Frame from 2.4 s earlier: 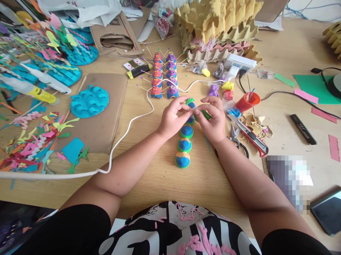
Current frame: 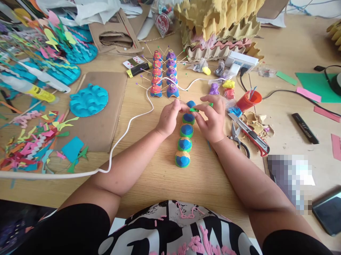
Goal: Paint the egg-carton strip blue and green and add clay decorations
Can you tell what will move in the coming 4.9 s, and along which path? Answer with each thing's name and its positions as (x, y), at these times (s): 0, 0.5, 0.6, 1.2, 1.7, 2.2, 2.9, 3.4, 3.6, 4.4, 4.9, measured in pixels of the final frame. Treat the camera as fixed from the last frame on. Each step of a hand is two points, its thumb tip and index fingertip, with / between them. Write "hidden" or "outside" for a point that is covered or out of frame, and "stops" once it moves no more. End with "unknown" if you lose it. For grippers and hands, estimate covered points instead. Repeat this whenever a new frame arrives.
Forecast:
left hand: (177, 99)/(189, 113) (196, 112)/(198, 104) (197, 112)/(197, 105) (195, 110)/(192, 114) (196, 111)/(195, 104) (195, 109)/(190, 118) (194, 109)/(191, 116) (195, 110)/(193, 108) (195, 109)/(192, 112) (194, 108)/(192, 110) (193, 107)/(188, 117)
right hand: (190, 114)/(194, 109) (201, 107)/(198, 115) (201, 108)/(198, 116) (198, 109)/(197, 121) (197, 110)/(196, 114) (197, 110)/(199, 123) (197, 109)/(198, 121) (196, 110)/(196, 112) (196, 109)/(195, 116) (195, 109)/(195, 114) (196, 109)/(196, 121)

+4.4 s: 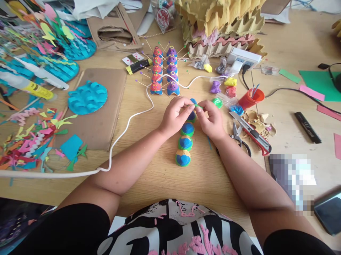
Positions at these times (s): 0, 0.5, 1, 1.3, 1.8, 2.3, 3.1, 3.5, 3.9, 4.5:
left hand: (195, 106)/(192, 108) (194, 104)/(189, 115) (194, 105)/(191, 109) (194, 104)/(188, 116) (194, 107)/(193, 107) (194, 105)/(190, 114) (191, 102)/(193, 109) (195, 104)/(191, 111) (190, 102)/(193, 108) (194, 105)/(191, 110)
right hand: (196, 107)/(196, 112) (197, 106)/(197, 119) (196, 107)/(196, 113) (195, 108)/(198, 121) (195, 109)/(197, 114) (196, 108)/(196, 119) (200, 103)/(199, 115) (198, 104)/(198, 117) (199, 103)/(199, 116) (196, 107)/(197, 118)

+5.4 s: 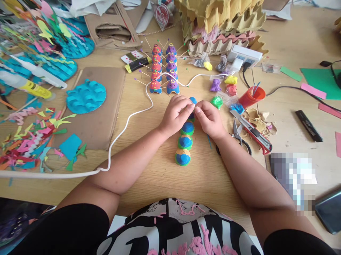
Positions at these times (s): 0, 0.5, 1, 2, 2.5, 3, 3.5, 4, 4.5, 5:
left hand: (195, 104)/(191, 111) (195, 105)/(192, 108) (195, 105)/(191, 111) (198, 110)/(198, 105) (196, 107)/(195, 106) (197, 108)/(197, 105) (196, 107)/(197, 104) (195, 106)/(197, 105) (193, 104)/(195, 104) (192, 103)/(193, 103)
right hand: (195, 108)/(196, 115) (198, 103)/(199, 116) (194, 107)/(196, 115) (199, 104)/(198, 112) (204, 98)/(201, 114) (199, 102)/(199, 114) (198, 103)/(198, 110) (200, 102)/(199, 115) (197, 103)/(197, 110) (198, 102)/(197, 107)

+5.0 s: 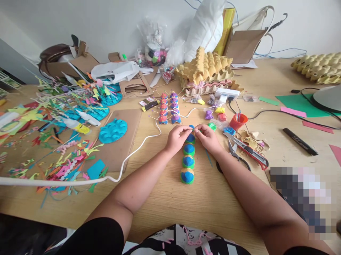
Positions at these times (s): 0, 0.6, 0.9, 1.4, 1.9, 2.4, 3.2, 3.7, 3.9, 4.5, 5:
right hand: (193, 128)/(194, 132) (195, 127)/(197, 137) (194, 128)/(196, 131) (195, 127)/(197, 135) (194, 127)/(197, 134) (196, 126)/(199, 136) (191, 132)/(193, 131) (194, 127)/(197, 137) (194, 127)/(196, 136) (193, 130)/(195, 132) (193, 129)/(195, 125)

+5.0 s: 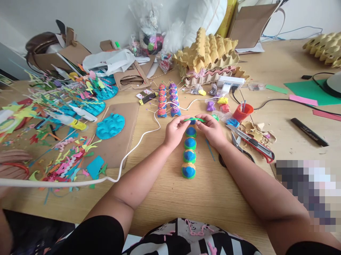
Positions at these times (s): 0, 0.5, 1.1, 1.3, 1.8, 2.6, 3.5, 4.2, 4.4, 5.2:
left hand: (191, 120)/(189, 117) (188, 118)/(188, 120) (192, 122)/(189, 117) (194, 123)/(192, 119) (192, 120)/(191, 124) (194, 125)/(194, 124) (194, 123)/(193, 122) (195, 127)/(194, 120) (193, 124)/(192, 120) (193, 122)/(190, 119)
right hand: (194, 121)/(196, 118) (197, 118)/(197, 124) (196, 119)/(197, 122) (195, 119)/(197, 126) (197, 118)/(199, 129) (193, 123)/(196, 128) (202, 118)/(203, 116) (194, 121)/(197, 125) (197, 119)/(200, 122) (194, 121)/(198, 122)

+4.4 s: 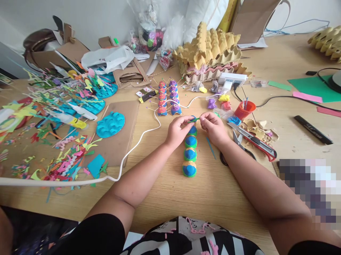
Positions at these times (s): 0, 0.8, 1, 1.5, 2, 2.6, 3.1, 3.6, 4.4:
left hand: (194, 122)/(193, 118) (194, 120)/(191, 117) (194, 120)/(192, 118) (192, 117)/(190, 120) (194, 119)/(192, 118) (192, 119)/(190, 115) (189, 115)/(187, 115) (195, 121)/(192, 117) (195, 122)/(192, 117)

